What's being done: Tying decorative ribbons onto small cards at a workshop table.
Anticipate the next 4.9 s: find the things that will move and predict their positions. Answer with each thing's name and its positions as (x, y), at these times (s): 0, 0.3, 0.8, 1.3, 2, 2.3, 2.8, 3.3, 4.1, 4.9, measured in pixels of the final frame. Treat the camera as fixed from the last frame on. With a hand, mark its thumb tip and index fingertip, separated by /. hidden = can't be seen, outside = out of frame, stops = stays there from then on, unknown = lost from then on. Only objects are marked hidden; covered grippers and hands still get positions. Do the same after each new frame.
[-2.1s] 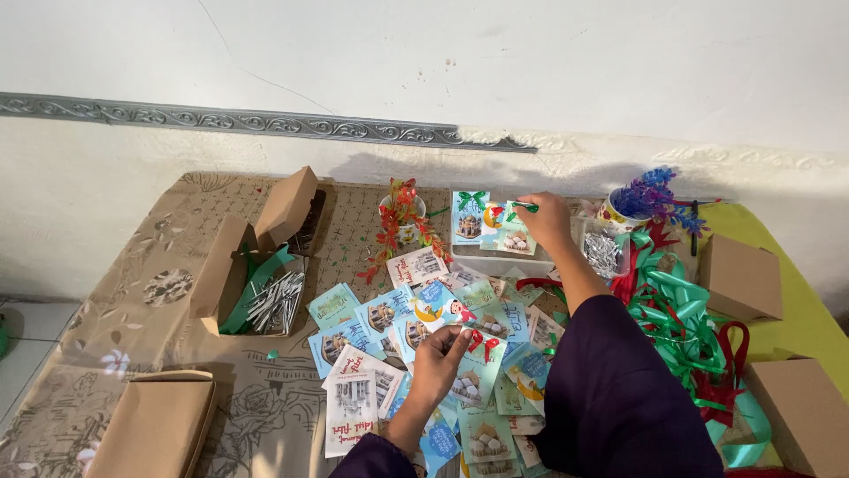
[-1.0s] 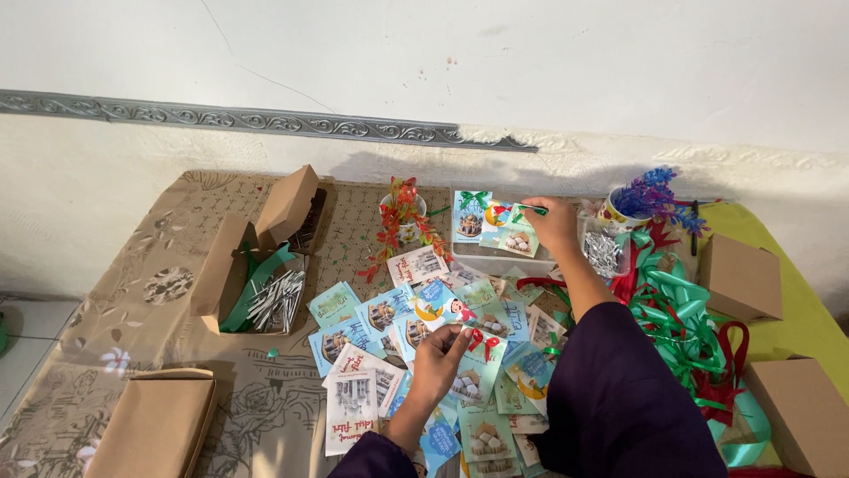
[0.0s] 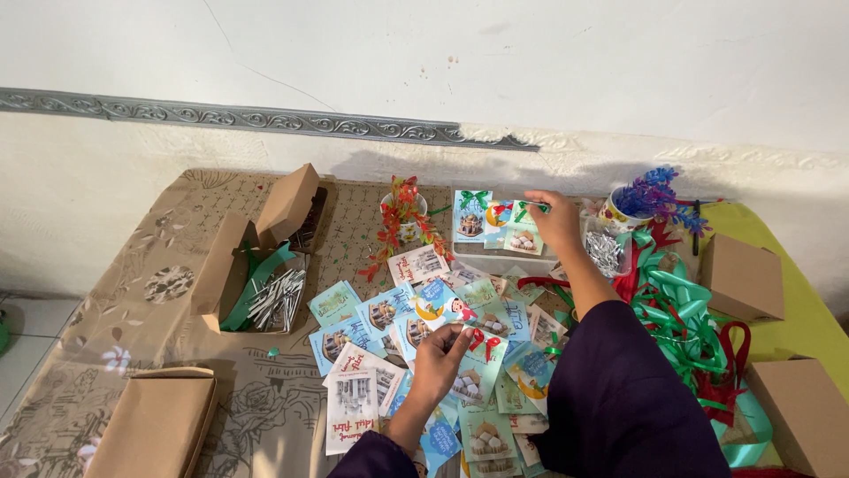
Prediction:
green card with red bow: (478, 369) (477, 369) (477, 370) (476, 368) (474, 361) (479, 353) (499, 218) (477, 230) (475, 230) (475, 241)
left hand: (468, 332)/(472, 342) (468, 332)/(474, 341) (468, 332)/(474, 342) (467, 332)/(471, 342) (463, 326)/(470, 335) (456, 326)/(473, 324) (446, 322)/(475, 328) stops
right hand: (529, 204)/(526, 193) (534, 202)/(528, 192) (531, 204)/(526, 192) (522, 195)/(520, 187) (486, 342)/(483, 334) (498, 328)/(491, 324) (529, 206)/(521, 193) (502, 211)/(493, 206) stops

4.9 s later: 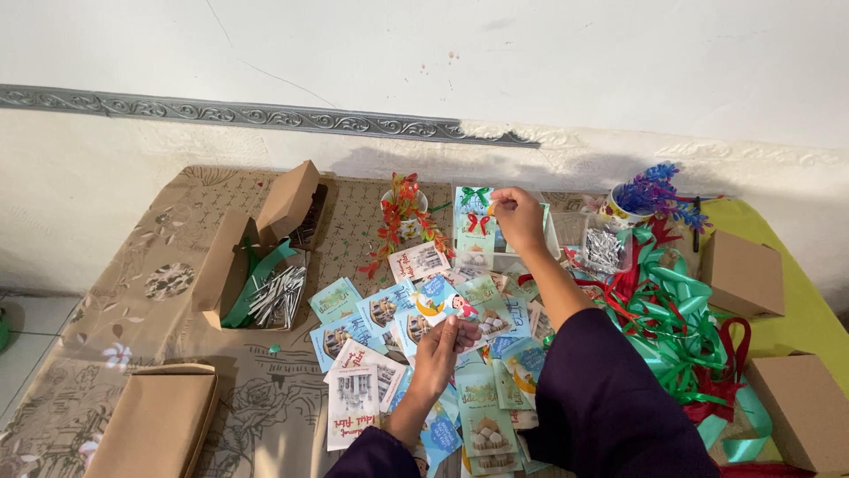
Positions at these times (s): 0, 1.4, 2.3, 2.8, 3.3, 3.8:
right hand: (499, 203)/(491, 197) (494, 229)/(496, 233) (488, 221)/(491, 229) (487, 221)/(492, 234) (493, 209)/(499, 223) (503, 300)/(503, 302)

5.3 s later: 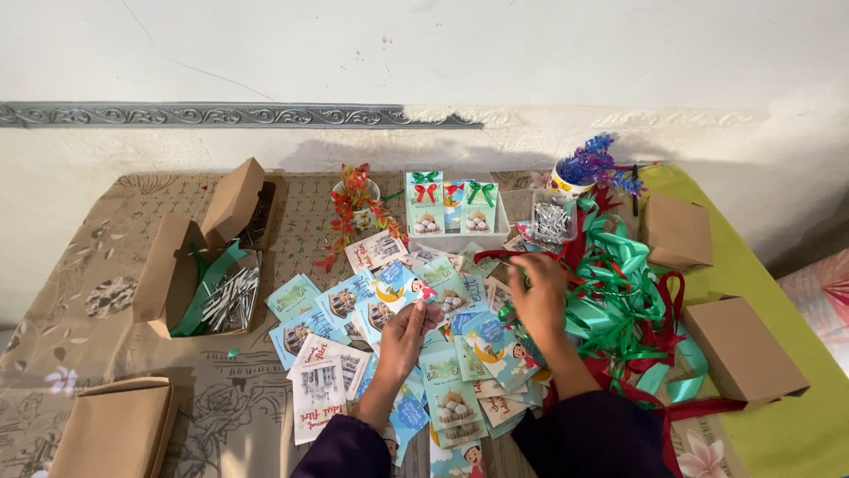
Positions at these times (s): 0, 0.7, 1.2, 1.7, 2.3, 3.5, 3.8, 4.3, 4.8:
short green ribbon piece: hidden (557, 266) (514, 251) (435, 311) (446, 315) (464, 309) (459, 307) (441, 302) (435, 300)
left hand: (420, 304)/(440, 314) (421, 303)/(441, 313) (421, 304)/(440, 315) (447, 319)/(443, 311) (432, 313)/(432, 304) (451, 329)/(453, 317) (444, 320)/(446, 317) (437, 312)/(436, 308) (438, 317)/(439, 312)
right hand: (514, 267)/(511, 260) (553, 272)/(552, 271) (522, 269)/(518, 263) (452, 326)/(446, 311) (469, 320)/(464, 313) (490, 295)/(482, 295) (484, 303)/(478, 290) (450, 315)/(447, 303) (448, 308)/(440, 306)

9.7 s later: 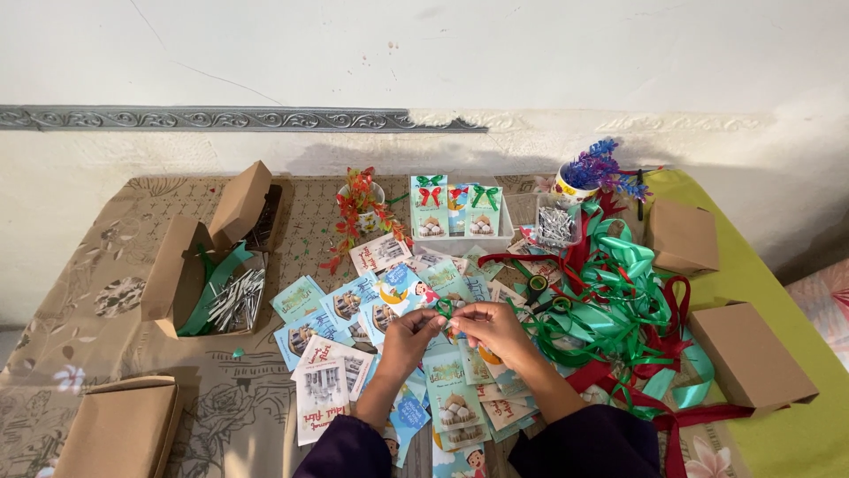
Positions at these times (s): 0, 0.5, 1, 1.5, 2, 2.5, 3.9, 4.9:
left hand: (444, 320)/(444, 321) (450, 326)/(448, 326) (453, 330)/(448, 329) (448, 329)/(444, 330) (453, 333)/(448, 335) (452, 334)/(448, 335) (449, 321)/(450, 326) (430, 306)/(443, 320)
right hand: (455, 321)/(452, 315) (465, 310)/(459, 307) (460, 316)/(458, 313) (465, 316)/(464, 315) (458, 320)/(443, 300) (459, 321)/(456, 318) stops

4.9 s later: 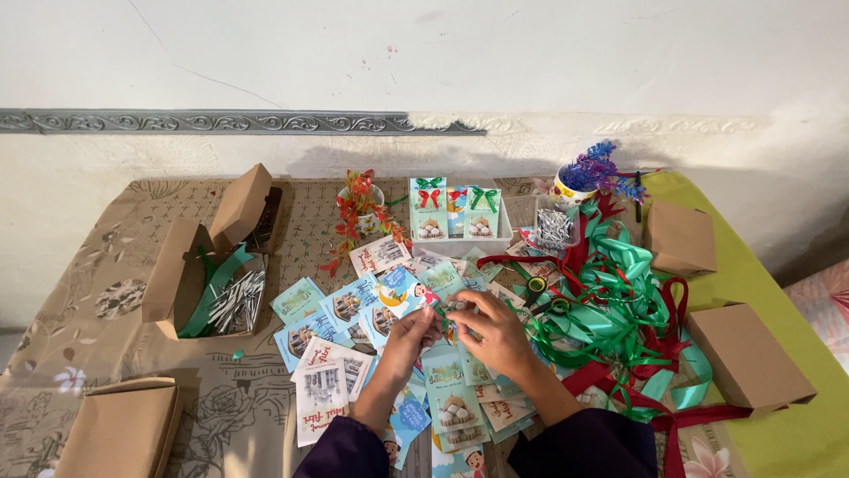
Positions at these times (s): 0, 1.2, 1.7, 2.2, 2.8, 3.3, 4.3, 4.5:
left hand: (430, 307)/(443, 321) (445, 319)/(446, 323) stops

